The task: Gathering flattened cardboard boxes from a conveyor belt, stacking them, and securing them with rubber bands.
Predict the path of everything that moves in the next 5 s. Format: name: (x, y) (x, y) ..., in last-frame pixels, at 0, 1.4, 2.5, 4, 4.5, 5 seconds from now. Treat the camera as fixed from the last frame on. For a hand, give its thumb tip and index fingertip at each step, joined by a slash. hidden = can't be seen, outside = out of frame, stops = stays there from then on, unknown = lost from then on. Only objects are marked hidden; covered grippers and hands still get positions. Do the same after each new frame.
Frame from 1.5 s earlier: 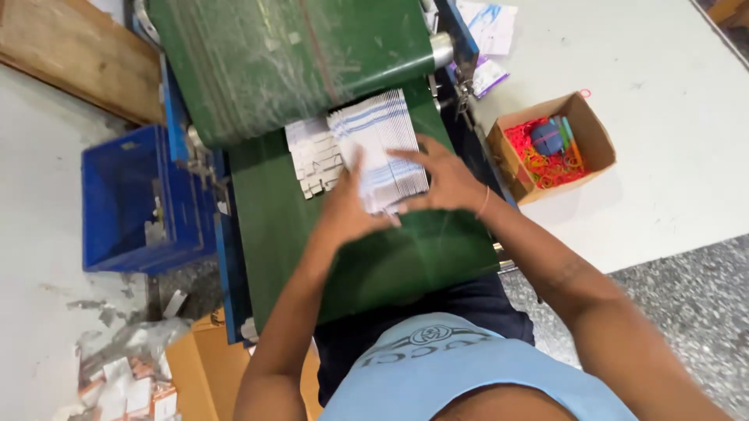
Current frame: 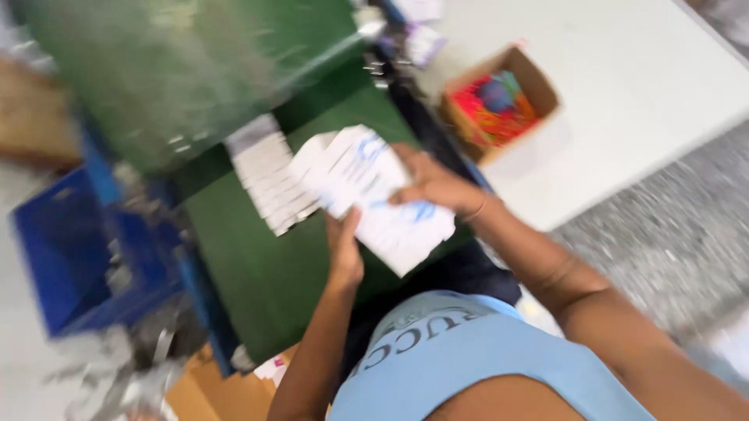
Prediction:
stack of flattened white and blue cartons: (372, 199) (543, 214) (527, 211) (478, 228) (452, 235) (471, 165)
thin rubber band: hidden hidden hidden (388, 188) (416, 141) hidden
left hand: (356, 214)/(343, 197) (475, 107)/(470, 113) (463, 108)/(463, 112) (344, 164)/(353, 152) (374, 182)/(394, 119) (457, 255)/(429, 222)
right hand: (392, 204)/(380, 151) (568, 231)/(538, 209) (552, 225)/(522, 203) (524, 249)/(475, 212) (497, 255)/(465, 188) (496, 176)/(459, 170)

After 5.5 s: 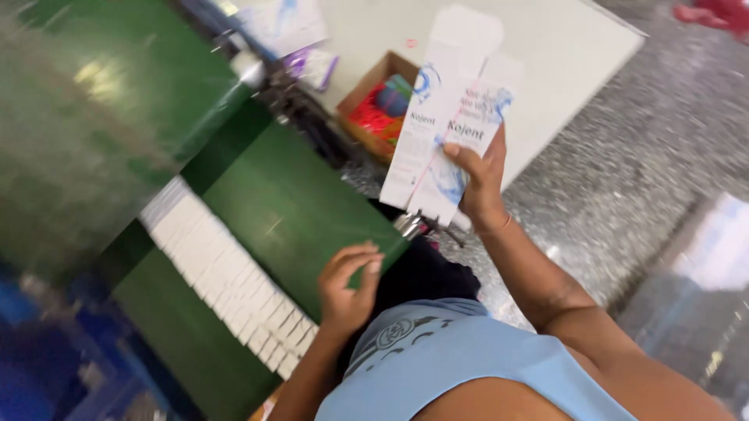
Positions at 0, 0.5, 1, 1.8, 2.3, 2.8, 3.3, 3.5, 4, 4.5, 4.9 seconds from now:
stack of flattened white and blue cartons: (447, 119) (496, 111) (498, 93) stops
stack of flattened white and blue cartons: (228, 278) (228, 278) (228, 278) (162, 284) (152, 270) (155, 271) (154, 275) (156, 277) (159, 284) (157, 289) (158, 292)
left hand: (375, 260)/(375, 254) (404, 270)/(405, 264) (297, 301)/(292, 298) (181, 279)/(154, 270) (171, 257)/(144, 245) (177, 261)/(143, 251) (181, 268)/(147, 260) (185, 271)/(152, 262) (196, 278)/(156, 271) (201, 285)/(162, 276) (208, 290)/(167, 283)
right hand: (455, 146)/(471, 104) (484, 126)/(527, 87) (463, 88)/(494, 60) (198, 300)/(162, 241) (191, 273)/(145, 221) (196, 278)/(153, 224) (199, 285)/(158, 232) (202, 288)/(160, 235) (211, 295)/(170, 241) (215, 302)/(174, 249) (221, 307)/(179, 254)

